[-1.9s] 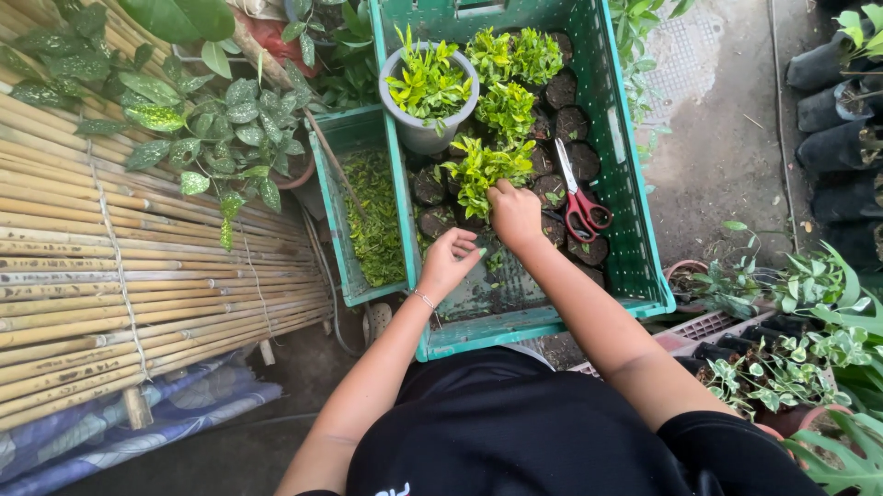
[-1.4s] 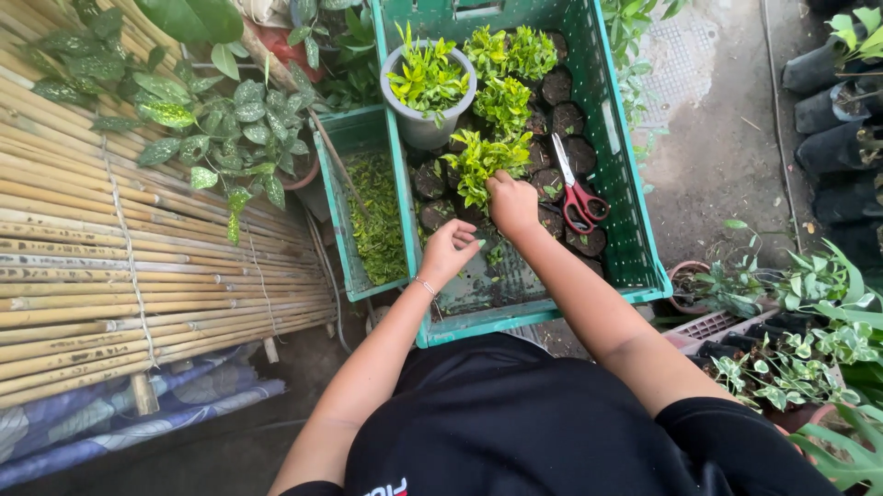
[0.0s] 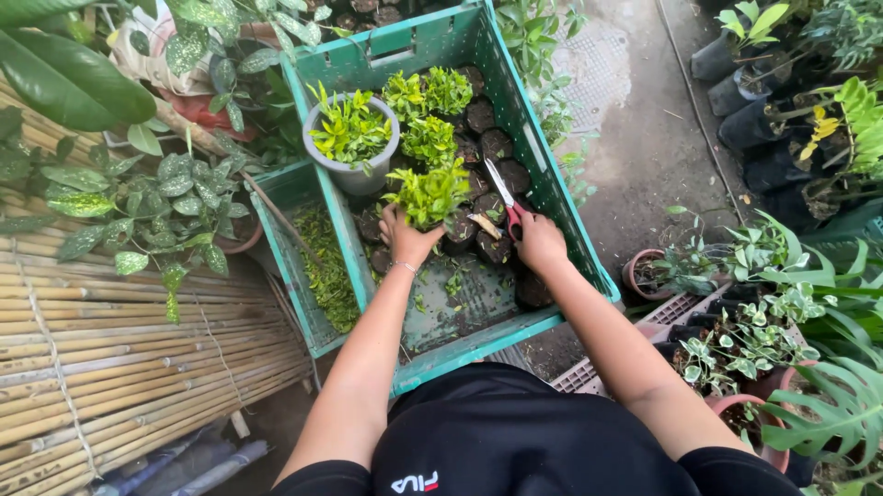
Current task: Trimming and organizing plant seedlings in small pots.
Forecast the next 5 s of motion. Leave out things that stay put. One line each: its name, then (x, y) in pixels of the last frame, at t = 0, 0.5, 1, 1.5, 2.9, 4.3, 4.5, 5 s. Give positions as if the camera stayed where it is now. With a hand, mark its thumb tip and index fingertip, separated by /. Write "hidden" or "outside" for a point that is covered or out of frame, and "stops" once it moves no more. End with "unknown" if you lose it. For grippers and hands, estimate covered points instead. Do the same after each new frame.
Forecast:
leafy seedling in black plastic bag: (432, 204) (398, 236) (350, 271) (260, 291) (219, 345) (229, 362) (237, 361) (222, 363)
red-handled scissors: (510, 205) (506, 207) (519, 185) (484, 278) (335, 310) (326, 327) (323, 320) (340, 310)
left hand: (443, 228)/(408, 203) (412, 271)/(402, 236) (371, 308)/(372, 261) (319, 325)/(299, 271) (251, 366)/(233, 329) (259, 377)/(253, 335) (252, 375)/(263, 343) (253, 391)/(251, 341)
right hand: (521, 242)/(525, 218) (520, 232)/(520, 218) (533, 217)/(539, 198) (482, 355)/(447, 298) (350, 345)/(341, 337) (337, 362)/(339, 348) (337, 350)/(343, 342) (359, 358)/(335, 317)

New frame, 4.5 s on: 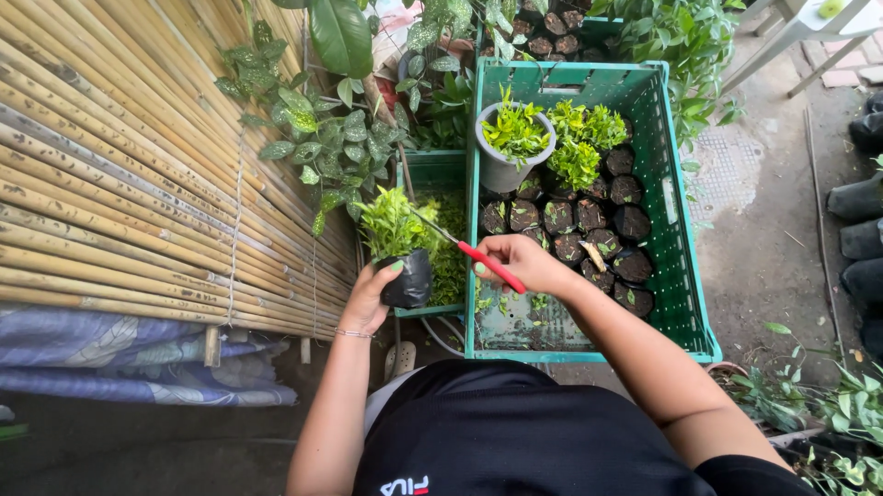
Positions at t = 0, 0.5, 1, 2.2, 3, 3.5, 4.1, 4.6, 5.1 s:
red-handled scissors: (466, 248) (485, 244) (465, 271) (483, 272) (477, 274) (497, 276) (487, 282) stops
left hand: (397, 266)/(406, 251) (397, 276)/(398, 245) (412, 280)/(407, 240) (381, 272)/(394, 253) (427, 283)/(392, 243) (424, 286)/(389, 246) (418, 280)/(377, 241) (423, 274)/(388, 242) (393, 252)/(412, 243)
right hand: (476, 270)/(479, 269) (492, 284)/(484, 244) (473, 312)/(463, 262) (494, 315)/(483, 271) (489, 309)/(495, 286) (505, 323)/(499, 274) (501, 312)/(496, 291) (496, 330)/(495, 286) (492, 324)/(492, 283)

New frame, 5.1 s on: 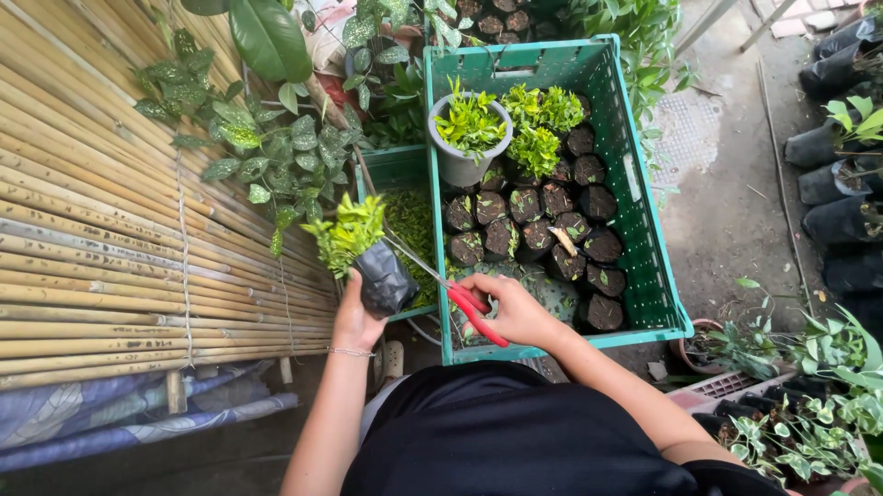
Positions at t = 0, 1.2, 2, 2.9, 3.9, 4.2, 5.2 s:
leafy seedling in black plastic bag: (363, 251) (406, 235) (382, 245) (364, 261) (370, 283) (365, 294) (381, 296)
red-handled scissors: (451, 287) (471, 288) (458, 272) (456, 287) (470, 273) (466, 284) (468, 274)
left hand: (351, 270)/(372, 255) (433, 270)/(386, 233) (411, 276)/(362, 242) (384, 309)/(368, 262) (374, 338)/(362, 271) (362, 350)/(366, 278) (361, 352)/(382, 284)
right hand: (460, 333)/(455, 290) (471, 332)/(473, 270) (471, 310)/(467, 281) (476, 334)/(454, 277) (497, 293)/(480, 278) (496, 336)/(462, 281) (494, 312)/(475, 278)

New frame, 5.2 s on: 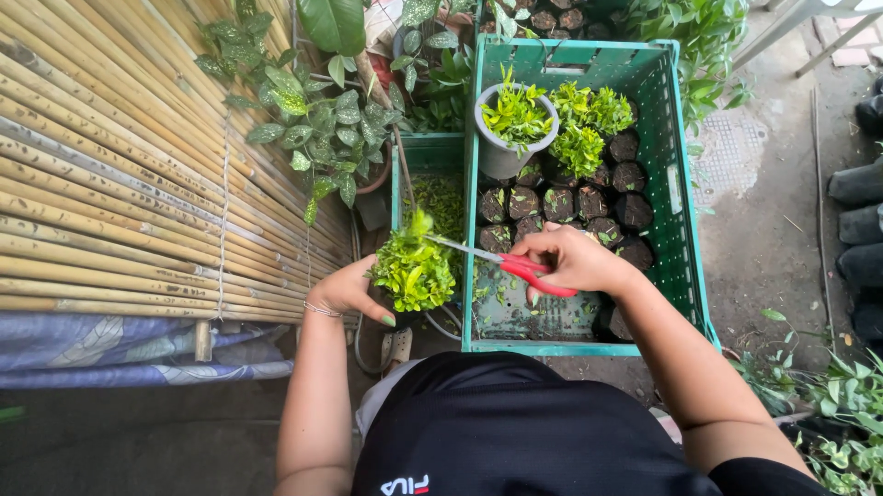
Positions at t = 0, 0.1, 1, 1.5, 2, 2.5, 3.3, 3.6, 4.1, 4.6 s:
leafy seedling in black plastic bag: (413, 273) (410, 271) (424, 279) (428, 273) (435, 272) (433, 266) (439, 256) (441, 258) (431, 257) (419, 256)
red-handled scissors: (505, 260) (503, 258) (498, 251) (505, 227) (499, 246) (507, 247) (527, 229) (505, 234) (525, 241) (535, 202)
left hand: (388, 324)/(415, 261) (387, 324)/(409, 256) (404, 321)/(424, 255) (421, 312)/(404, 240) (419, 302)/(410, 243) (421, 303)/(396, 217) (429, 291)/(385, 198) (433, 293)/(381, 200) (427, 277)/(358, 215) (433, 278)/(339, 219)
right hand: (526, 302)/(511, 266) (532, 308)/(504, 253) (531, 289)/(516, 253) (540, 271)/(513, 221) (536, 274)/(522, 242) (550, 274)/(519, 224) (561, 274)/(536, 221) (532, 265)/(521, 235) (552, 292)/(539, 233) (553, 258)/(542, 196)

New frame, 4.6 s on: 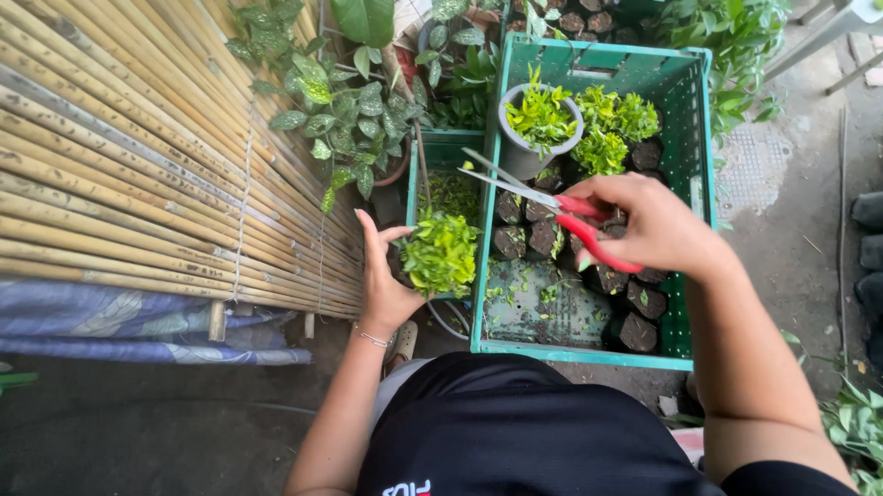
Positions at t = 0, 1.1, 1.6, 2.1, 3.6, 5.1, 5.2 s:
leafy seedling in black plastic bag: (436, 254) (424, 229) (434, 233) (414, 236) (432, 247) (436, 258) (430, 259)
red-handled scissors: (557, 207) (484, 265) (490, 257) (496, 262) (500, 273) (496, 261) (504, 253)
left hand: (447, 276)/(360, 211) (450, 261)/(405, 218) (449, 268)/(432, 223) (448, 266)/(433, 232) (444, 275)/(405, 218) (421, 287)/(409, 227) (424, 288)/(409, 230)
right hand: (571, 264)/(564, 202) (482, 308)/(497, 268) (483, 296)/(499, 265) (485, 307)/(512, 249) (506, 321)/(510, 265) (510, 295)/(511, 259) (513, 298)/(518, 248)

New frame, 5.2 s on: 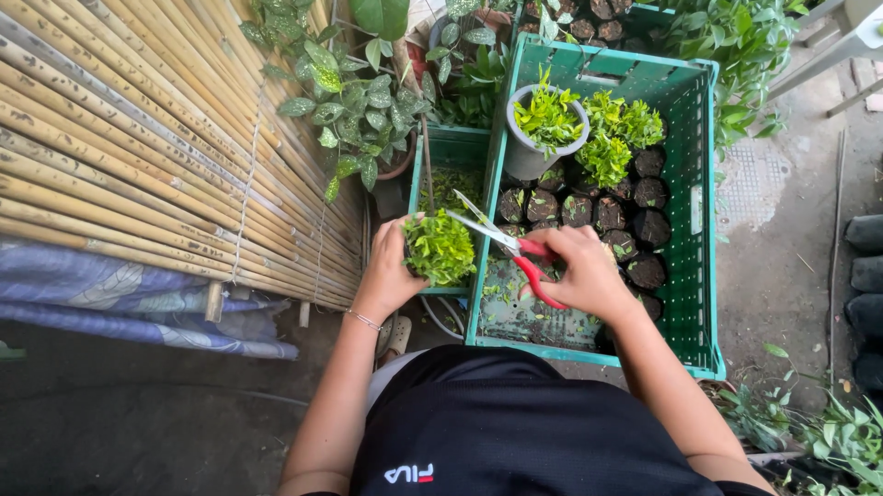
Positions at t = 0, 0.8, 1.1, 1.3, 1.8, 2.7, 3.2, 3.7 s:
leafy seedling in black plastic bag: (439, 249) (439, 251) (440, 250) (442, 255) (459, 267) (417, 239) (499, 218) (628, 233)
red-handled scissors: (513, 247) (498, 245) (505, 248) (521, 240) (521, 241) (549, 225) (669, 262) (694, 248)
left hand: (431, 278)/(419, 219) (437, 276)/(423, 217) (434, 280)/(420, 214) (424, 281)/(418, 206) (436, 284)/(423, 197) (442, 274)/(430, 232) (519, 241)/(510, 215) (638, 263)/(619, 221)
right hand: (521, 292)/(528, 242) (512, 283)/(517, 236) (521, 284)/(532, 253) (550, 283)/(547, 238) (555, 281)/(537, 234) (577, 266)/(563, 218) (668, 284)/(680, 268) (628, 284)/(644, 220)

